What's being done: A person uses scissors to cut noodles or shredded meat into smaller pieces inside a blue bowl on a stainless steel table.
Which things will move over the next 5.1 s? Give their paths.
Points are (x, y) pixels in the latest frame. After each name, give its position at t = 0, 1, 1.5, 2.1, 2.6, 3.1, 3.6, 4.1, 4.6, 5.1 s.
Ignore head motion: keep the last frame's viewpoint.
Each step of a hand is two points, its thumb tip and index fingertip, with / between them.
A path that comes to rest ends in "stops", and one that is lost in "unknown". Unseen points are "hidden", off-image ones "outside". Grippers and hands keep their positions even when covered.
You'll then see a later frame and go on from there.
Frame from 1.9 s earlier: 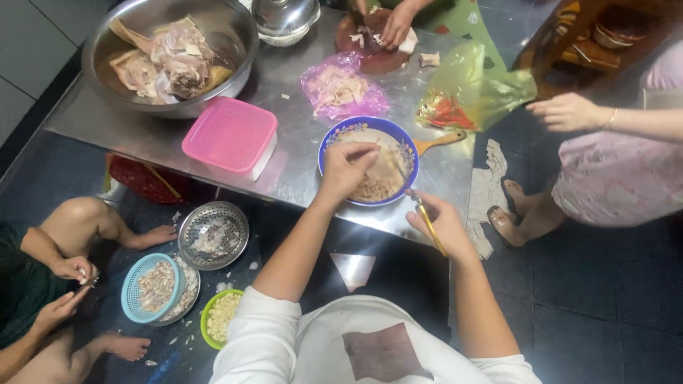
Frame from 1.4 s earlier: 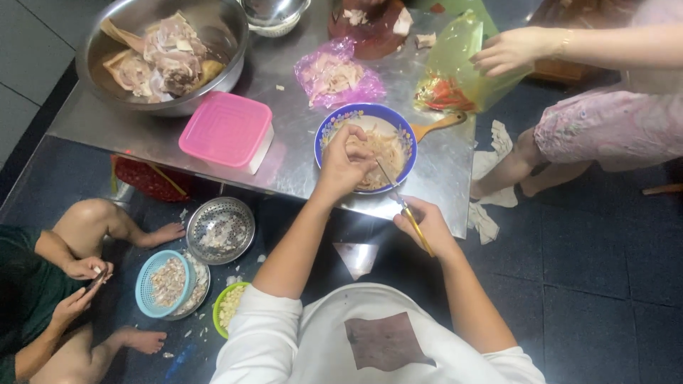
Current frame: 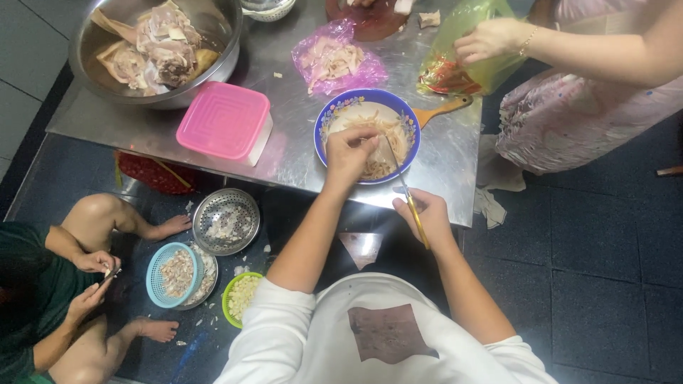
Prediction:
gold-handled scissors: (408, 195) (400, 196) (391, 179) (381, 186) (383, 185) (382, 184) (381, 187) stops
thin pale piece of meat skin: (377, 147) (371, 150) (371, 153) (359, 148) (358, 145) (358, 148) (354, 150) (353, 150) (353, 154) (364, 151)
left hand: (380, 138)/(379, 128) (376, 140)/(369, 130) (379, 145)/(372, 135) (366, 139)/(359, 129) (364, 137)/(358, 129) (360, 134)/(352, 124) (361, 147)/(350, 136) (353, 141)/(348, 134) (350, 139)/(348, 139) (358, 135)/(354, 135)
right hand: (390, 200)/(397, 189) (382, 202)/(389, 196) (377, 187)/(381, 190) (365, 196)/(370, 184) (368, 190)/(370, 187) (368, 192)/(371, 189) (363, 201)/(370, 190) (362, 199)/(374, 191) (360, 206)/(368, 200) (362, 202)/(366, 195)

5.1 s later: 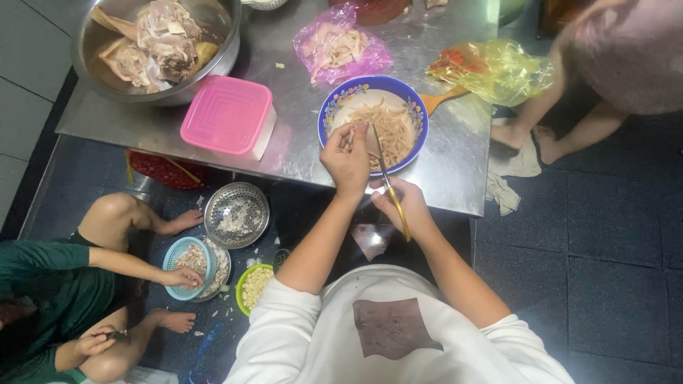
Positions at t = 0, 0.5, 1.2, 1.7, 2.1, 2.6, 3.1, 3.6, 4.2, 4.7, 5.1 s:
thin pale piece of meat skin: (369, 140) (370, 140) (368, 137) (369, 132) (371, 132) (375, 133) (354, 134) (355, 132) (356, 133) (362, 134) (361, 139)
left hand: (362, 124)/(358, 124) (366, 123)/(362, 124) (365, 121)/(361, 122) (363, 119)/(362, 122) (367, 122)/(366, 123) (375, 124)/(375, 124) (349, 118)/(348, 119) (354, 121)/(354, 124) (353, 125)/(354, 125) (359, 129)/(359, 127) (361, 133)/(360, 130)
right hand: (369, 192)/(373, 185) (369, 192)/(375, 183) (370, 185)/(373, 179) (374, 190)/(377, 183) (376, 184)/(376, 184) (375, 173)/(377, 188) (360, 195)/(362, 186) (364, 187)/(362, 188) stops

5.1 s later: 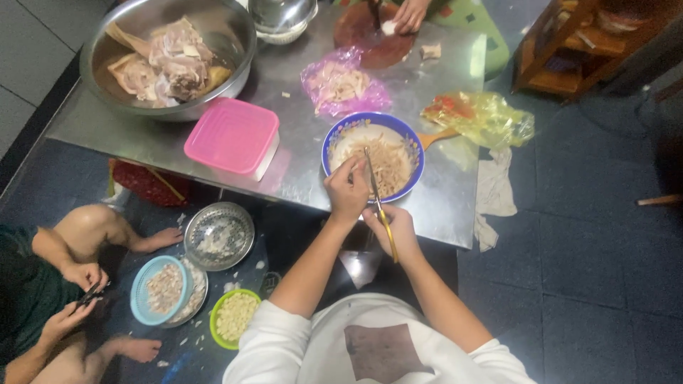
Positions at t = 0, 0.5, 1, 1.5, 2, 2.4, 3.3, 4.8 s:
left hand: (364, 160)/(364, 157) (363, 161)/(365, 158) (367, 171)/(361, 164) (364, 173)/(357, 162) (366, 175)/(359, 166) (365, 171)/(359, 164) (359, 164)/(353, 161) (370, 175)/(363, 171)

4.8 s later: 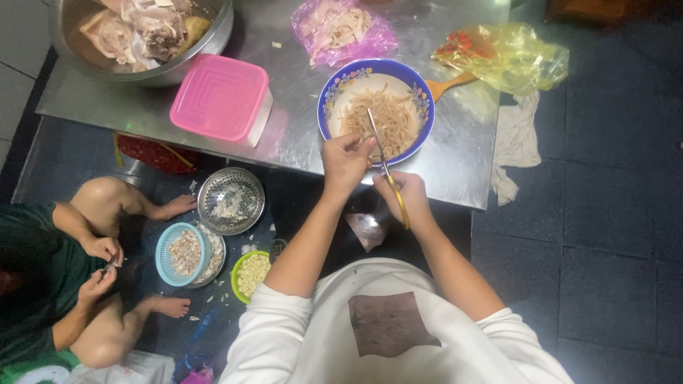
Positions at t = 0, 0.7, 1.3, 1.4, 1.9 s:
right hand: (372, 179)/(377, 190) (359, 190)/(372, 177) (358, 190)/(368, 177) (360, 189)/(369, 178) (370, 183)/(383, 199)

